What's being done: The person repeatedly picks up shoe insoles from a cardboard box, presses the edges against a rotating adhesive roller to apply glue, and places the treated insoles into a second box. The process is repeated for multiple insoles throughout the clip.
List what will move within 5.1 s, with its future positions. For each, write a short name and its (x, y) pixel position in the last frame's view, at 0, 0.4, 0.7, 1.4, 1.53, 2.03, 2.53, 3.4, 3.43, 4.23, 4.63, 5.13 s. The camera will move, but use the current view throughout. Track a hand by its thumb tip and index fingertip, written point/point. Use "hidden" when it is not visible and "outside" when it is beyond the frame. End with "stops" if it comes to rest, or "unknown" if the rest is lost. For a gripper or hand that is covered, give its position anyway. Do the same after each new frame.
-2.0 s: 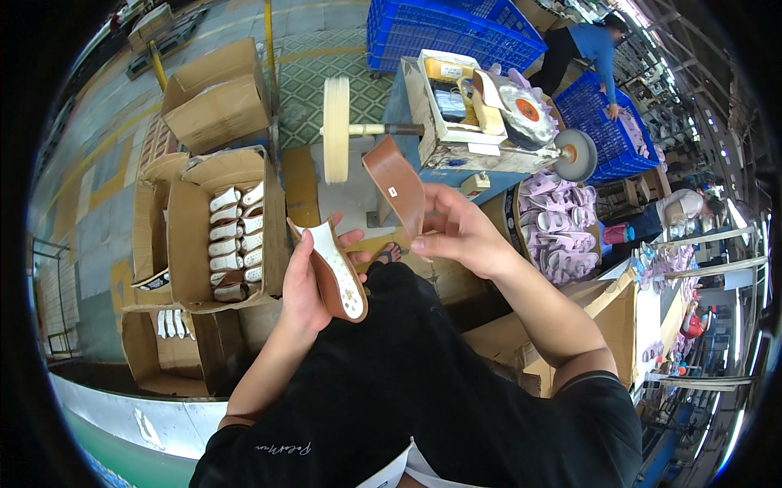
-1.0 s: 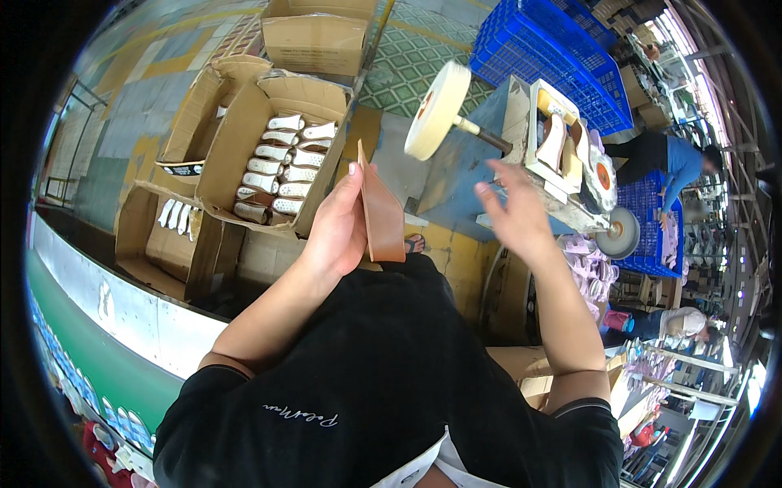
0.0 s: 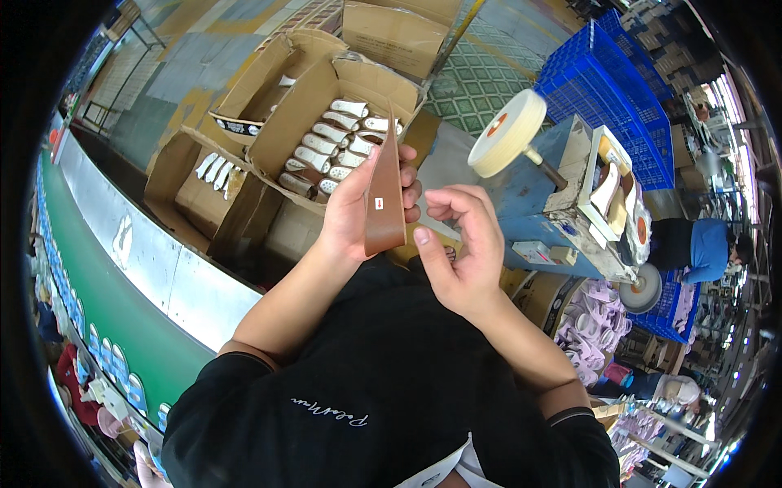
brown and white wedge heel: (385, 201) (386, 204) (389, 202) (386, 198) (383, 198) (377, 202) (380, 198) (390, 146) (389, 150) (404, 185) (404, 191) (392, 197)
left hand: (363, 147)/(409, 153) (371, 151)/(416, 155) (375, 149)/(423, 157) (364, 159)/(419, 151) (358, 156)/(415, 148) (344, 158)/(409, 147) (348, 148)/(408, 137) (357, 94)/(424, 92) (364, 99)/(424, 98) (395, 151)/(425, 151) (396, 158)/(424, 159) (378, 151)/(422, 156)
right hand: (420, 229)/(430, 195) (413, 229)/(412, 206) (406, 238)/(406, 211) (386, 254)/(419, 194) (384, 255)/(414, 193) (388, 257)/(408, 183) (384, 249)/(407, 173) (404, 212)/(391, 168) (403, 215)/(383, 183) (418, 234)/(419, 226) (417, 239)/(424, 216) (438, 215)/(441, 213)

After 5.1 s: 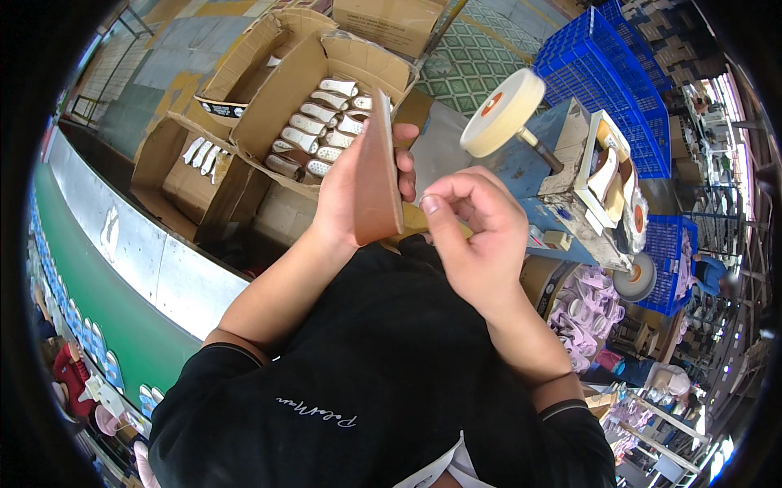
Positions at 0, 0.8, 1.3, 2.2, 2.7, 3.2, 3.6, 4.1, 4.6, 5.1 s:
brown and white wedge heel: (378, 177) (371, 170) (387, 175) (452, 190) (459, 173) (462, 169) (463, 169) (472, 167) (480, 193) (458, 168)
left hand: (362, 129)/(410, 133) (360, 139)/(406, 142) (351, 124)/(393, 132) (431, 196)/(437, 183) (462, 187)/(453, 181) (470, 179)/(460, 174) (466, 176)/(460, 166) (470, 181)/(469, 163) (459, 214)/(470, 188) (459, 177)/(460, 160)
right hand: (427, 197)/(430, 195) (403, 208)/(408, 201) (423, 184)/(406, 179) (466, 189)/(458, 173) (460, 174)/(450, 166) (464, 172)/(454, 164) (468, 173)/(454, 163) (476, 174)/(463, 165) (495, 182)/(481, 170) (455, 172)/(447, 165)

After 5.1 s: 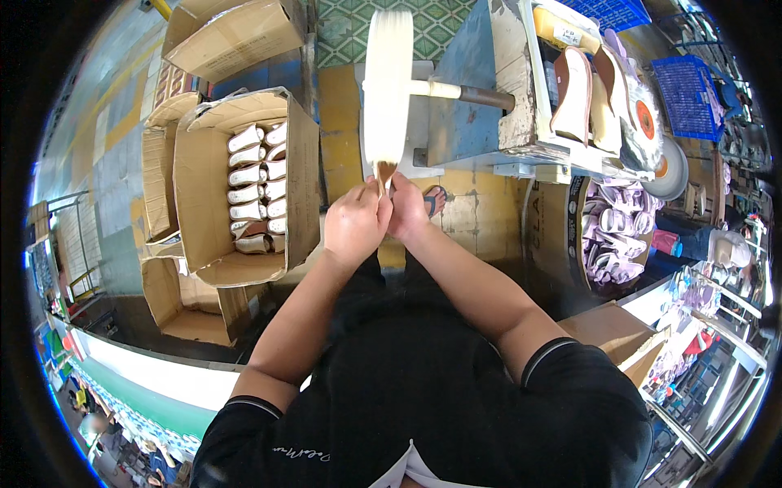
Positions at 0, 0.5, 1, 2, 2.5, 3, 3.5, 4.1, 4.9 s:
brown and white wedge heel: (386, 174) (388, 179) (390, 175) (390, 239) (384, 268) (385, 214) (391, 191) (392, 172) (385, 225)
left hand: (386, 197)/(377, 175) (386, 200)/(377, 182) (389, 189)/(380, 178) (384, 281)/(370, 255) (361, 295)/(354, 276) (352, 215)/(352, 194) (384, 191)/(401, 183) (392, 164)/(401, 165) (362, 207)/(399, 214)
right hand: (392, 170)/(377, 170) (399, 172)/(385, 170) (396, 167)/(378, 168) (408, 207)/(381, 197) (413, 260)/(387, 184) (384, 236)/(407, 204) (388, 210)/(402, 184) (390, 179)/(399, 167) (410, 220)/(413, 190)

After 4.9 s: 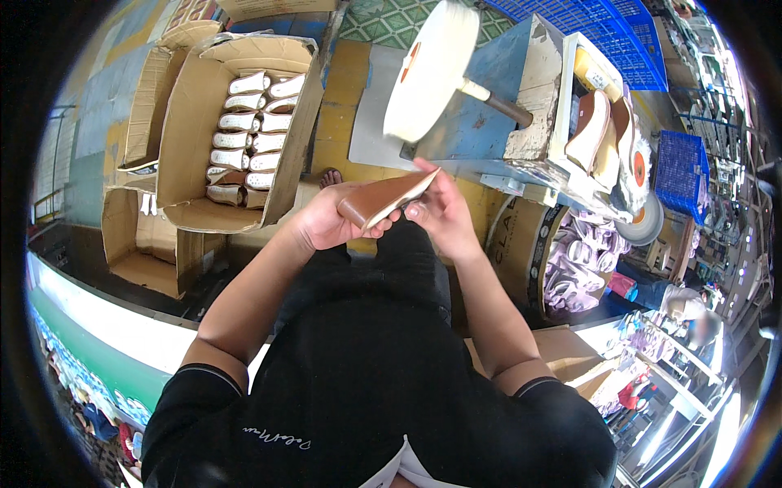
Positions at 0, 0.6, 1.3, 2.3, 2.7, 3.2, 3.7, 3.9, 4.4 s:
brown and white wedge heel: (384, 199) (413, 146) (431, 147) (396, 139) (384, 140) (393, 133) (382, 123) (380, 117) (402, 182)
left hand: (367, 175)/(399, 192) (395, 163)/(385, 156) (410, 153)/(409, 145) (382, 147)/(377, 136) (378, 151)/(370, 137) (388, 145)/(380, 129) (385, 140)/(374, 115) (385, 135)/(375, 108) (390, 204)/(379, 181)
right hand: (410, 200)/(418, 173) (420, 156)/(422, 151) (446, 160)/(451, 154) (412, 152)/(416, 147) (399, 162)/(398, 157) (403, 158)/(402, 152) (396, 151)/(393, 140) (391, 147)/(387, 136) (421, 188)/(424, 177)

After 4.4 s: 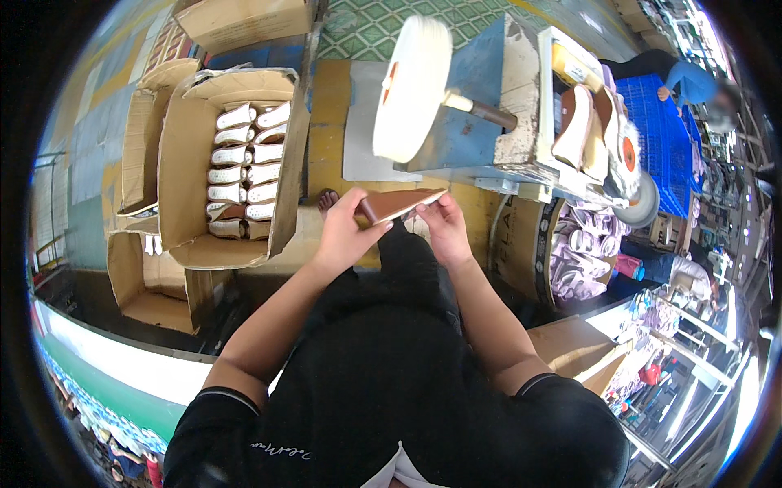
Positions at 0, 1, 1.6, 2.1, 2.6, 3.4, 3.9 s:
brown and white wedge heel: (397, 205) (375, 362) (370, 385) (357, 325) (415, 279) (565, 105) (571, 118)
brown and white wedge heel: (572, 126) (572, 126) (572, 126) (572, 126) (579, 114) (643, 156) (499, 205)
left hand: (388, 224)/(375, 203) (361, 347)/(315, 360) (363, 367)/(315, 371) (259, 304)/(290, 314) (400, 302)/(403, 246) (571, 144)/(558, 99) (454, 242)/(464, 225)
right hand: (417, 204)/(418, 192) (421, 330)/(443, 301) (407, 358)/(436, 341) (366, 338)/(374, 310) (557, 119)/(584, 120) (637, 172)/(647, 165) (512, 257)/(515, 204)

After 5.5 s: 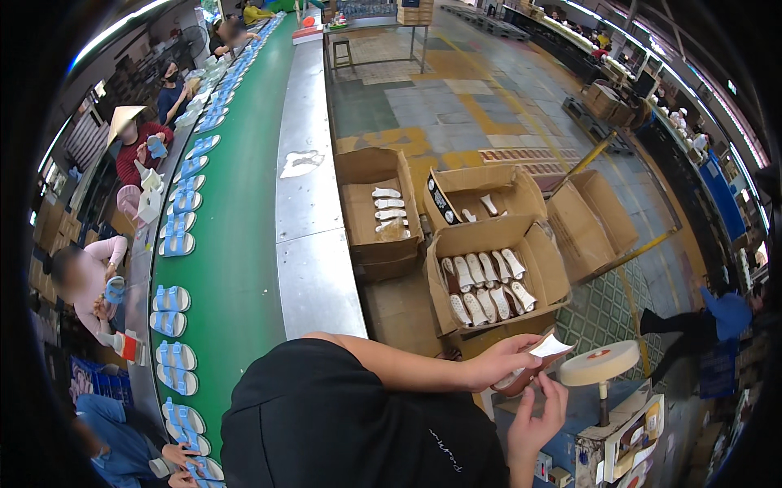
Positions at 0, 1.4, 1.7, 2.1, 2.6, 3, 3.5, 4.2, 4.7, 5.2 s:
brown and white wedge heel: (533, 364) (526, 365) (533, 372) (530, 377) (543, 369) (559, 379) (560, 390) (541, 392) (550, 376) (540, 405)
left hand: (536, 360)/(548, 346) (527, 346)/(543, 354) (535, 356)/(550, 370) (535, 361)/(547, 377) (536, 343)/(554, 365) (553, 344)/(563, 369) (576, 327)/(571, 384) (553, 343)/(552, 397) (559, 330)/(560, 371) (546, 388)/(535, 400)
right hand: (529, 390)/(541, 374) (550, 397)/(550, 397) (553, 406)/(553, 406) (551, 402)/(553, 403) (585, 399)/(586, 400) (576, 396)/(582, 394) (560, 411)/(568, 408) (540, 397)/(584, 383) (540, 404)/(589, 378) (543, 414)/(546, 408)

